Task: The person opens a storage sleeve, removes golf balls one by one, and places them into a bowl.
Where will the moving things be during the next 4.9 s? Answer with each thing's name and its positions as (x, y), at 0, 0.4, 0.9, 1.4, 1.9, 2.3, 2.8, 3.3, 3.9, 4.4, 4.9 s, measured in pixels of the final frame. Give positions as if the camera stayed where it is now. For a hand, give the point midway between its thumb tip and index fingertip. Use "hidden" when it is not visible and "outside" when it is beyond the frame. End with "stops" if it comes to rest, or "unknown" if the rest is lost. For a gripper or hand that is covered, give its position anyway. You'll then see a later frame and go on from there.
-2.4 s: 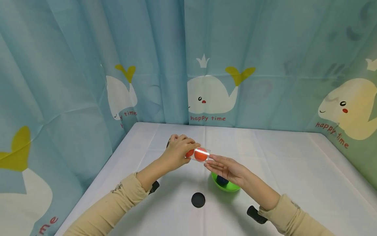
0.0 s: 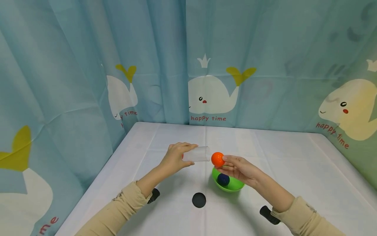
orange golf ball: (218, 159) (220, 164) (224, 167) (230, 168) (234, 172) (235, 174) (235, 176) stops
right hand: (220, 159) (221, 163) (224, 166) (230, 169) (234, 174) (235, 177) (235, 180) (234, 181) (231, 180) (227, 172) (226, 162)

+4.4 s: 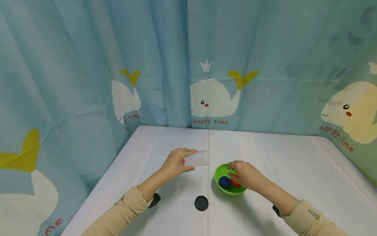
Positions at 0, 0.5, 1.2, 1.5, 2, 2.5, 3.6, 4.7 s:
clear plastic storage sleeve: (191, 160) (191, 160) (192, 160) (192, 160) (193, 159) (193, 156) stops
orange golf ball: (183, 161) (183, 161) (183, 161) (184, 161) hidden hidden (211, 160) (214, 160)
right hand: (229, 174) (228, 164) (226, 158) (222, 159) (219, 159) stops

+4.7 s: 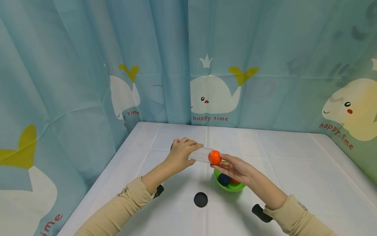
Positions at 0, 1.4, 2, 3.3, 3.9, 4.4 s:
clear plastic storage sleeve: (193, 153) (195, 155) (194, 152) (190, 156) (187, 159) (184, 161)
orange golf ball: (214, 157) (221, 160) (225, 162) (227, 168) (226, 170) (226, 171)
left hand: (199, 154) (199, 156) (198, 153) (193, 154) (190, 158) (186, 159)
right hand: (217, 156) (221, 158) (224, 162) (226, 170) stops

